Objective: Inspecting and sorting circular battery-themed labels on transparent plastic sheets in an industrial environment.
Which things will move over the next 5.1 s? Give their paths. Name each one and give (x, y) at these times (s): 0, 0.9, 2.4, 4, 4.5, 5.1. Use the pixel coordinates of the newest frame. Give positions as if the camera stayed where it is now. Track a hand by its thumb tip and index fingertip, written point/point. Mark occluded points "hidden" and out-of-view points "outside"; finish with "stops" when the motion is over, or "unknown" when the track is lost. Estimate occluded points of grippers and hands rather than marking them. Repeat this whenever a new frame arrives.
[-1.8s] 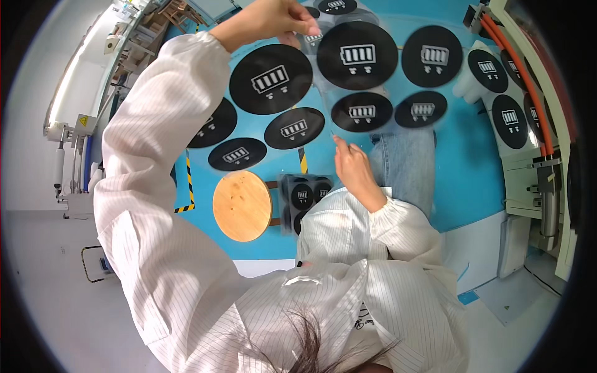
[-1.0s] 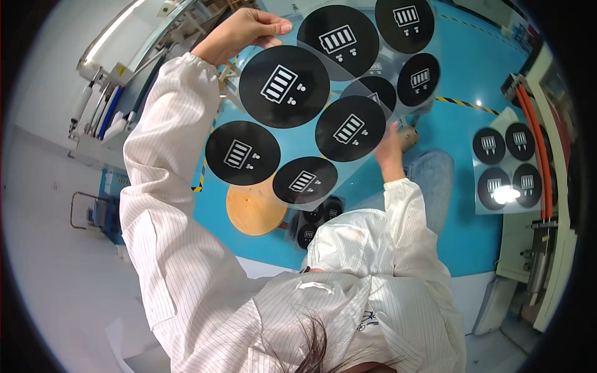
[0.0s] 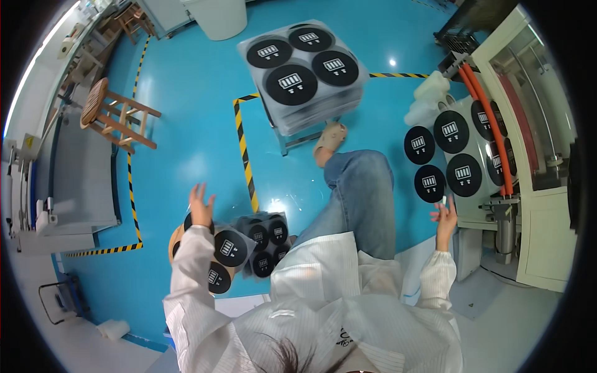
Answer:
clear sheet of four black battery labels: (441, 157) (447, 170) (373, 167) (327, 53) (360, 42) (360, 42)
clear sheet of four black battery labels: (494, 140) (494, 140) (494, 140) (438, 149) (458, 153) (482, 149)
small knife with white handle: (445, 201) (490, 220) (400, 124) (433, 195) (433, 196) (426, 202)
left hand: (216, 193)/(208, 178) (389, 188)/(367, 169) (320, 187)/(320, 182) (337, 83)/(347, 73) (279, 256)/(256, 235) (360, 165)/(366, 157)
right hand: (444, 203)/(449, 195) (490, 226)/(487, 211) (403, 132)/(402, 124) (438, 205)/(431, 197) (439, 206)/(432, 198) (434, 210)/(425, 204)

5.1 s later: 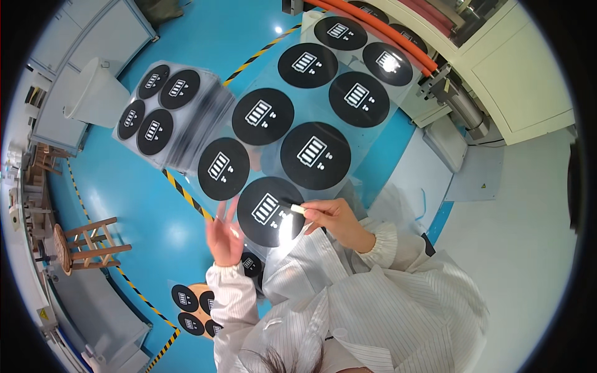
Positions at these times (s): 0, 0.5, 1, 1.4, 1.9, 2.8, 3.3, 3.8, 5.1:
clear sheet of four black battery labels: (267, 159) (269, 166) (263, 162) (267, 159) (233, 184) (208, 306) (207, 309) (210, 288) (210, 288)
clear sheet of four black battery labels: (348, 63) (348, 63) (348, 63) (348, 63) (348, 63) (370, 76) (357, 71) (357, 61) (351, 65)
small knife with white handle: (296, 208) (299, 100) (277, 86) (301, 106) (391, 138) (413, 121) (402, 116) (392, 120) (348, 168)
left hand: (213, 219)/(225, 198) (243, 209)/(240, 196) (241, 207)/(239, 192) (230, 209)/(226, 201) (208, 230)/(197, 217) (209, 330)/(204, 331) (214, 326)/(206, 335) (328, 121)/(332, 115) (342, 113)/(342, 110)
right hand: (308, 212)/(298, 209) (309, 109)/(303, 99) (287, 89)/(280, 82) (309, 109)/(301, 108) (390, 143)/(385, 140) (417, 131)/(409, 122) (407, 125)/(399, 117) (400, 127)/(388, 121) (359, 168)/(349, 166)

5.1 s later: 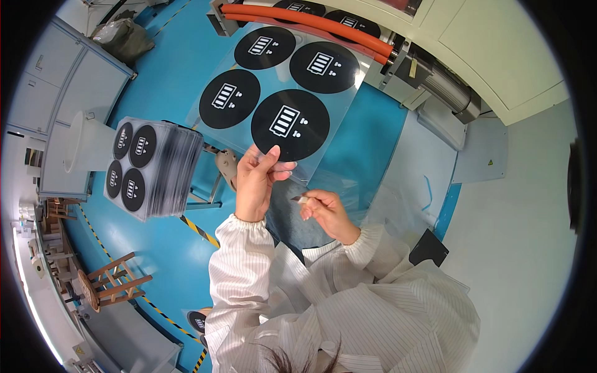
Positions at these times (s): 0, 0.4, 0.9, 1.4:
small knife with white handle: (301, 200) (366, 115) (339, 132) (350, 172)
right hand: (313, 197)/(303, 197) (370, 124)/(359, 122) (344, 139)/(332, 139) (356, 171)/(347, 167)

